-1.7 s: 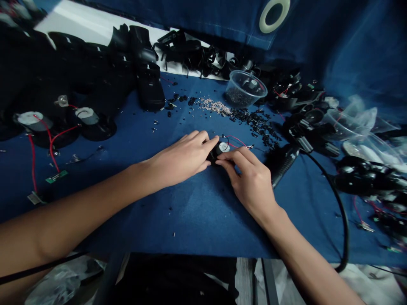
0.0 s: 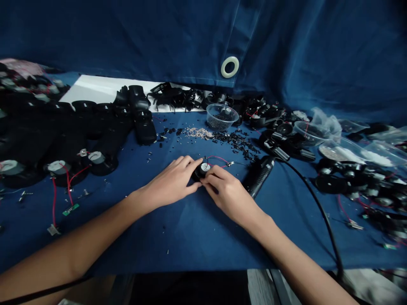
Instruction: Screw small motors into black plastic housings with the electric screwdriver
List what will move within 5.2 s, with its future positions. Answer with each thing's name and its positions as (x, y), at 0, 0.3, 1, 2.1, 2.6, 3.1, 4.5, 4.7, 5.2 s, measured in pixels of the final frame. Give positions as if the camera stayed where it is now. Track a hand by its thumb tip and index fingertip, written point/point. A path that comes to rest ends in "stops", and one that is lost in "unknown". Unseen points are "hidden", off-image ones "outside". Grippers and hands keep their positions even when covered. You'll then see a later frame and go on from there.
black corded electric screwdriver: (259, 178) (259, 178) (259, 178) (255, 182) (292, 162) (276, 157) (267, 160) (266, 160) (259, 169)
left hand: (201, 183)/(205, 161) (207, 181)/(205, 164) (188, 137)/(189, 137) (188, 137)/(190, 137) (194, 136)/(194, 138) (186, 144)/(190, 142) (214, 165)/(215, 164) (214, 165)/(214, 166) (232, 185)/(226, 179)
right hand: (206, 185)/(201, 188) (220, 159)/(213, 148) (223, 149)/(216, 145) (244, 177)/(272, 162) (288, 154)/(284, 158) (276, 149)/(271, 152) (269, 154)/(263, 160) (267, 153)/(262, 159) (261, 160)/(256, 168)

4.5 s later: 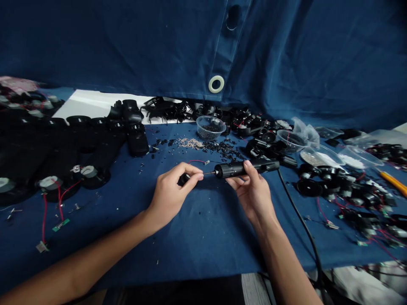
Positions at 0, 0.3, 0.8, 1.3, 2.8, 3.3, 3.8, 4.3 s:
small motor on round black mount with red wires: (184, 179) (184, 179) (186, 179) (189, 178) (188, 177) (190, 175) stops
black corded electric screwdriver: (245, 169) (244, 169) (240, 176) hidden (248, 183) stops
left hand: (199, 175)/(200, 174) (199, 175)/(200, 176) (215, 193)/(211, 187) (186, 164)/(186, 163) (189, 180)/(192, 174) (192, 188)/(195, 186) (191, 186)/(192, 188) (192, 185)/(194, 185)

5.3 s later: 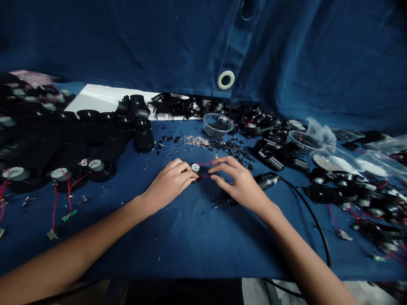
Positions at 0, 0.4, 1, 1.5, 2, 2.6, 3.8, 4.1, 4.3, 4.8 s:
small motor on round black mount with red wires: (195, 170) (195, 171) (200, 178) (206, 179) (207, 178) hidden (205, 177) stops
black corded electric screwdriver: (256, 185) (248, 188) (277, 186) (300, 144) (283, 151) (271, 151) (249, 134) stops
left hand: (194, 179)/(199, 178) (195, 180)/(196, 178) (199, 186)/(200, 185) (205, 187)/(208, 186) (205, 187)/(205, 187) unknown
right hand: (217, 175)/(212, 172) (248, 175)/(277, 176) (286, 172)/(280, 175) (316, 133)/(295, 139) (276, 146)/(270, 152) (259, 149)/(255, 154) (217, 146)/(225, 145) (215, 144)/(221, 138) (220, 143)/(221, 139) (217, 145)/(217, 144)

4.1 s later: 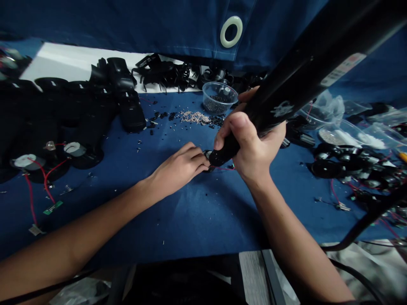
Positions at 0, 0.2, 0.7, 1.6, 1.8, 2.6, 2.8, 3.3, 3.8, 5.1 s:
small motor on round black mount with red wires: (208, 158) (208, 158) (208, 158) (210, 159) (209, 158) (206, 153) (206, 152) (207, 152) (215, 163) (215, 163)
black corded electric screwdriver: (286, 89) (289, 90) (287, 93) (319, 165) (303, 170) (271, 171) stops
left hand: (207, 168)/(206, 167) (208, 168)/(206, 167) (208, 168)/(206, 168) (205, 169)/(207, 167) (204, 167)/(206, 166) (200, 140)/(200, 140) (173, 88)/(165, 83) (169, 58)/(147, 55) (185, 159)/(180, 142) unknown
right hand: (231, 111)/(238, 103) (238, 109)/(236, 107) (235, 112)/(230, 114) (327, 148)/(315, 155) (299, 157)/(293, 163) (243, 156)/(245, 161) (209, 147)/(210, 136) (208, 153)/(210, 149) (218, 164)/(218, 158) (219, 166)/(218, 160)

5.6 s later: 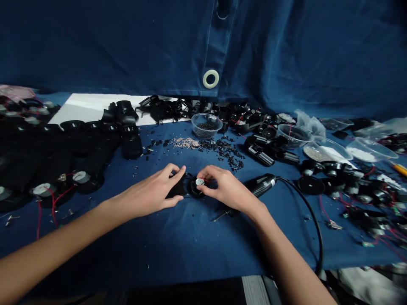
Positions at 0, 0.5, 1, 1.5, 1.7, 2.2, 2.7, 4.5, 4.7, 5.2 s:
small motor on round black mount with red wires: (199, 185) (199, 184) (200, 183) (199, 186) (197, 182) (176, 186) stops
black corded electric screwdriver: (252, 190) (252, 190) (252, 190) (252, 190) (252, 190) (247, 194) (257, 192) (248, 158) (249, 158) (246, 156)
oblong black plastic housing: (178, 186) (183, 186) (184, 185) (183, 189) (179, 194) (190, 188) stops
left hand: (180, 197)/(187, 170) (187, 195)/(194, 186) (187, 195)/(195, 185) (198, 187)/(206, 185) (197, 184)/(200, 179) (187, 190)/(174, 178) (184, 203)/(184, 178) unknown
right hand: (200, 187)/(200, 181) (201, 186)/(199, 180) (200, 187)/(198, 180) (192, 199)/(196, 181) (205, 188)/(210, 165) (242, 183)/(271, 175) (257, 181)/(270, 178) (263, 146)/(256, 156) (262, 146)/(256, 154) (258, 147)/(254, 152)

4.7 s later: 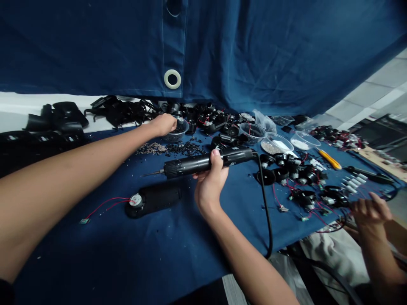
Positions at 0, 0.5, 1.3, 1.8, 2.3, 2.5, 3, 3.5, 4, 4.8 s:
black corded electric screwdriver: (207, 163) (205, 160) (200, 164) (197, 165) (196, 165) (195, 165) (195, 165) (192, 166) (195, 167) (203, 168)
left hand: (173, 131)/(174, 131) (172, 123)/(172, 124) (100, 162)/(112, 156) (126, 176)/(129, 174) (134, 180)/(135, 178) (133, 179)/(134, 177) (130, 176)/(133, 176) (132, 178)/(132, 181) (134, 186)/(134, 176) (140, 196)/(141, 199)
right hand: (216, 151)/(214, 158) (214, 151)/(213, 155) (208, 153)/(207, 159) (203, 154)/(203, 160) (203, 154)/(202, 161) (203, 154)/(201, 161) (202, 154)/(199, 161) (198, 155)/(194, 163) (202, 154)/(196, 163) (208, 156)/(201, 158)

